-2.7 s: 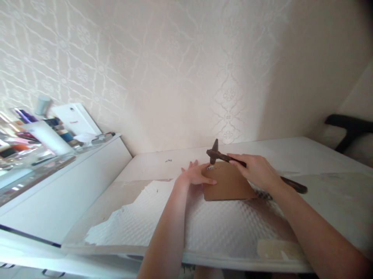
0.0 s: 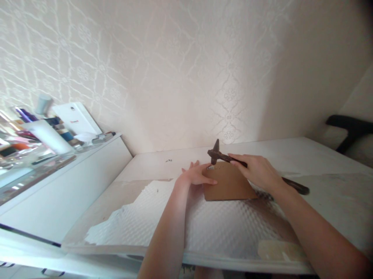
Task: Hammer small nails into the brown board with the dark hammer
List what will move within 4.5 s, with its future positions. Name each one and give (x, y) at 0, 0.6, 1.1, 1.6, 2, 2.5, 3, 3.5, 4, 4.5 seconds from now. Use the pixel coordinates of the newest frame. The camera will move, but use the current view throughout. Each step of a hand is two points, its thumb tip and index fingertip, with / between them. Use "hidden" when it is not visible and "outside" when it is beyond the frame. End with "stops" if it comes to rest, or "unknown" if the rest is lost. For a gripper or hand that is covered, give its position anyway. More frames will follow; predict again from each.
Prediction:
dark long-handled hammer: (256, 168) (256, 168) (256, 168) (259, 170) (271, 165) (270, 170) (271, 173) stops
right hand: (234, 162)/(228, 156) (234, 162)/(228, 155) (235, 161)/(229, 153) (235, 163)/(231, 155) (252, 156)/(259, 146) (249, 160)/(253, 154) (222, 174)/(220, 165) stops

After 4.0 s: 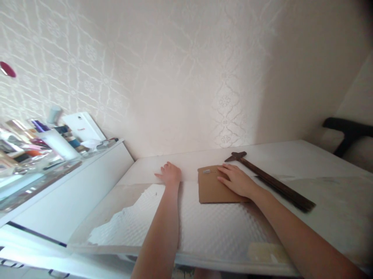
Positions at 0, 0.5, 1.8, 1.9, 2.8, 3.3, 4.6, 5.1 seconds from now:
small metal nail: hidden hidden (200, 165) (200, 165) (201, 166) (201, 166) (208, 171) (209, 171)
left hand: (172, 168)/(170, 164) (168, 170)/(170, 165) (206, 166)/(206, 160) (207, 168)/(206, 161) (206, 168)/(207, 160) (206, 168)/(207, 164) (210, 173)/(212, 169) (210, 174)/(213, 170)
right hand: (219, 177)/(218, 169) (219, 177)/(217, 169) (218, 180)/(217, 171) (218, 180)/(216, 171) (218, 180)/(216, 171) (218, 180)/(217, 171) (218, 180)/(215, 171) (249, 167)/(249, 159)

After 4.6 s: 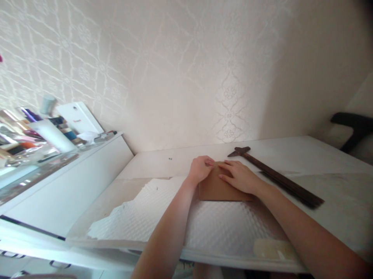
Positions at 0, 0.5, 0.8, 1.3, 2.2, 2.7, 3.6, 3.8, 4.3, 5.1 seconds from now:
dark long-handled hammer: (271, 172) (271, 172) (272, 169) (254, 165) (257, 166) (257, 168) stops
right hand: (220, 175)/(217, 166) (253, 162)/(252, 154) (255, 161)/(255, 153) (237, 158)/(228, 148) (238, 162)/(224, 155) (237, 162)/(224, 157) stops

